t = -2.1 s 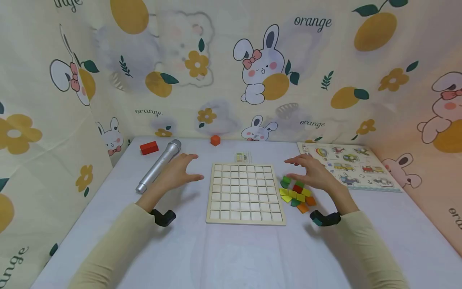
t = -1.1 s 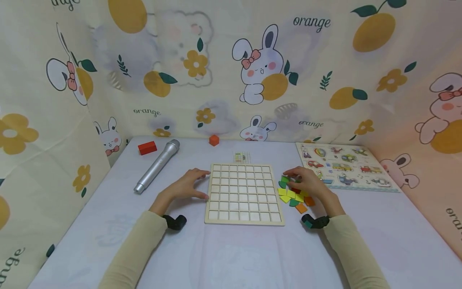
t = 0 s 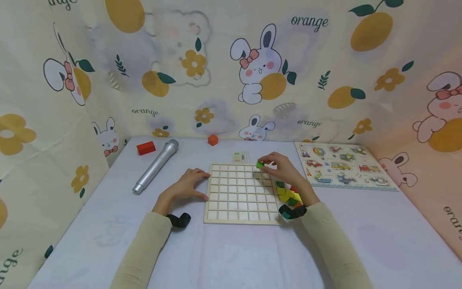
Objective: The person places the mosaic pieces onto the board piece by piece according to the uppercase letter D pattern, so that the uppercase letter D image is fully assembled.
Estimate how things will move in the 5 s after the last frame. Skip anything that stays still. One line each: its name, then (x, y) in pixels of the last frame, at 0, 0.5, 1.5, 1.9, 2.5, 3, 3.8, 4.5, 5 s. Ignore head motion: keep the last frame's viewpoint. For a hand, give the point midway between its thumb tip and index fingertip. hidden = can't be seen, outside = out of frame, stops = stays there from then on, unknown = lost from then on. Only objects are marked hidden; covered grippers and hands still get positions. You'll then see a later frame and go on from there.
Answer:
light green square tile: (260, 165) (229, 171) (223, 174) stops
light green square tile: (297, 183) (297, 183) (297, 183) (297, 183) (297, 183) (297, 183) (295, 181) (248, 166) (234, 173)
right hand: (264, 165) (233, 171) (228, 174) (239, 167) (284, 173) (300, 181) (298, 180) (253, 166) (238, 173)

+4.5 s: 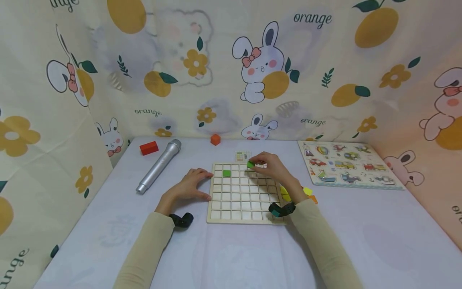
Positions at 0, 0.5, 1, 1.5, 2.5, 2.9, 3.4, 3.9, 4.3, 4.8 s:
light green square tile: (250, 165) (236, 173) stops
yellow quarter-circle tile: (284, 191) (284, 191) (284, 191) (284, 191) (284, 191) (285, 188) (275, 177) (249, 171) (244, 173) (242, 173)
right hand: (255, 165) (241, 172) (239, 174) (254, 170) (286, 190) (287, 189) (280, 177) (253, 171) (248, 173) (248, 174)

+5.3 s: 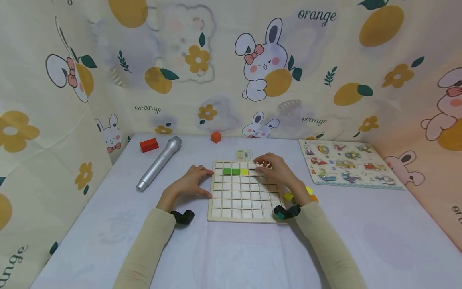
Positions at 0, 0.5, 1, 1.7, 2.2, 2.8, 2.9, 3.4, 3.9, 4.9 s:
dark green quarter-circle tile: (286, 180) (286, 180) (285, 180) (267, 172) (255, 177) stops
right hand: (260, 166) (289, 176) (288, 180) (272, 174) (257, 179) (256, 180) (256, 180) (270, 176) (298, 181) (299, 184)

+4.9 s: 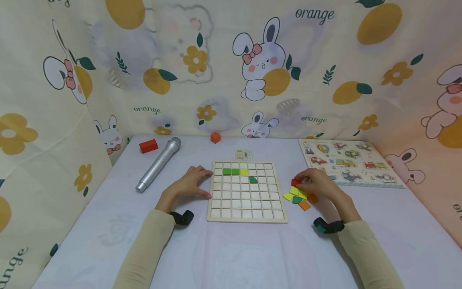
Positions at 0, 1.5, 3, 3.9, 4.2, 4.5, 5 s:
red square tile: (295, 183) (254, 187) stops
dark green quarter-circle tile: (297, 200) (297, 200) (297, 200) (297, 200) (296, 200) (297, 199) (281, 192)
right hand: (299, 183) (259, 188) (312, 192) (302, 201) (297, 201) (299, 202) (283, 195)

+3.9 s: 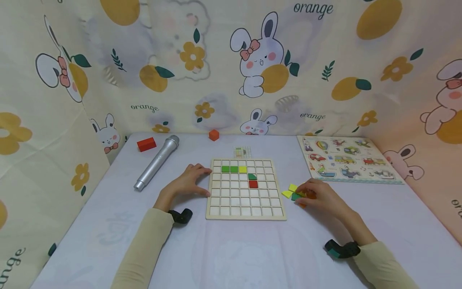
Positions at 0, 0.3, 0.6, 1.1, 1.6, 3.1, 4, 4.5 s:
dark green quarter-circle tile: (295, 197) (295, 197) (296, 197) (280, 190) (255, 191) stops
yellow quarter-circle tile: (287, 194) (287, 194) (287, 194) (287, 194) (287, 194) (287, 194) (277, 190) (244, 199)
right hand: (301, 198) (296, 199) (298, 199) (282, 192) (256, 193) (291, 190) (279, 191) (248, 201)

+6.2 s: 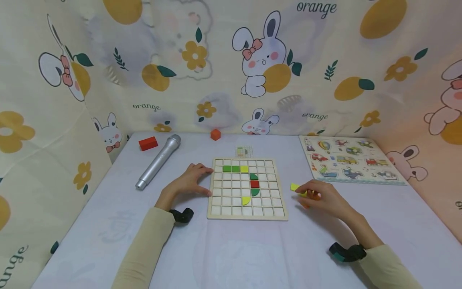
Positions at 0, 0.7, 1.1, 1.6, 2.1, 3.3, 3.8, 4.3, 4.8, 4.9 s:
orange square tile: (305, 204) (301, 202) (270, 198) (241, 199) (235, 201) stops
orange square tile: (314, 196) (314, 196) (314, 196) (314, 196) (314, 196) hidden (314, 196) (315, 196) (306, 192) (298, 191)
right hand: (303, 197) (304, 204) (272, 200) (244, 200) (239, 203) (298, 190) (316, 198) (316, 197) (309, 193) (301, 191)

